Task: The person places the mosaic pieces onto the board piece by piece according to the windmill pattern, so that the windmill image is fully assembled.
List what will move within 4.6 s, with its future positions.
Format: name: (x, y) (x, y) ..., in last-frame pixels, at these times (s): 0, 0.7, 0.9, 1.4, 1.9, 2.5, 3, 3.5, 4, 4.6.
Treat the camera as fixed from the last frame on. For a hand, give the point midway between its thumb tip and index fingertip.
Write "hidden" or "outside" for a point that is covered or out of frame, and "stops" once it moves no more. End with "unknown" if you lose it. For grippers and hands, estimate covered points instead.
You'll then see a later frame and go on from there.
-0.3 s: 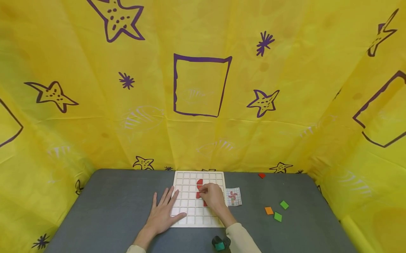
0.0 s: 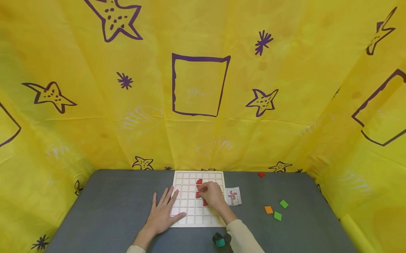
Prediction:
right hand: (196, 194) (205, 186) (212, 182) (235, 177) (248, 179) (258, 180) (260, 181) (261, 184) (261, 184) (258, 180)

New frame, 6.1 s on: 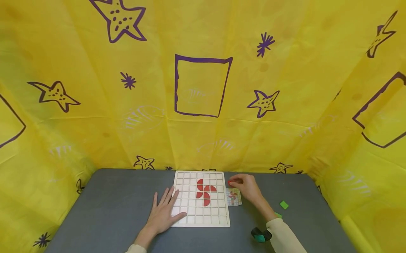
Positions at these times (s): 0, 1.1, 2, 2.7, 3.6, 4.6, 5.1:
red quarter-circle mosaic piece: (233, 181) (206, 189) (193, 194) stops
right hand: (227, 184) (203, 190) (191, 194) (190, 194) (204, 185) (241, 185) (260, 193)

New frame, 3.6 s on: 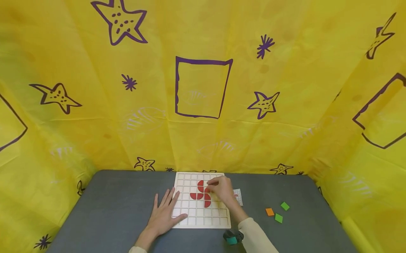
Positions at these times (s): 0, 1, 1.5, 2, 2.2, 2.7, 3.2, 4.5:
green square mosaic piece: (285, 206) (285, 206) (285, 206) (285, 206) (285, 206) (285, 204) (284, 208) (265, 197)
right hand: (205, 186) (242, 186) (261, 194) (276, 200) (280, 204) (283, 207) (283, 209) (265, 197)

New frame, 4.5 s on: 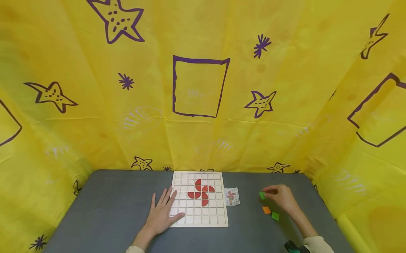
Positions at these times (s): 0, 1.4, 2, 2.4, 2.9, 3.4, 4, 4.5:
green square mosaic piece: (262, 195) (235, 194) (226, 198) (221, 201) (208, 202) (198, 203) stops
right hand: (262, 195) (234, 194) (225, 197) (219, 200) (207, 202) (197, 203) stops

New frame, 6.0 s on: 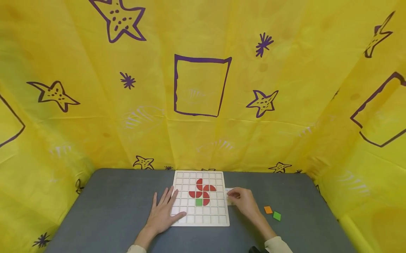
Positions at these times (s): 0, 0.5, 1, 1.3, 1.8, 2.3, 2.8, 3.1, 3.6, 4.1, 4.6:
orange square mosaic piece: (268, 209) (268, 209) (268, 209) (268, 209) (268, 209) (269, 207) (266, 206) (264, 204) (255, 199) (246, 198) (233, 197)
right hand: (226, 198) (241, 201) (255, 205) (262, 208) (264, 213) (265, 210) (263, 209) (260, 206) (253, 201) (243, 200) (229, 199)

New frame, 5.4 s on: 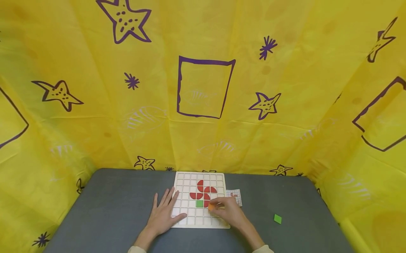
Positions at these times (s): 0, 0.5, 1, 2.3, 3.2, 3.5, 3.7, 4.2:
orange square mosaic piece: (211, 207) (201, 211) stops
right hand: (207, 210) (197, 215) (194, 215) (194, 215) (205, 209) (218, 203) (226, 201) (242, 201)

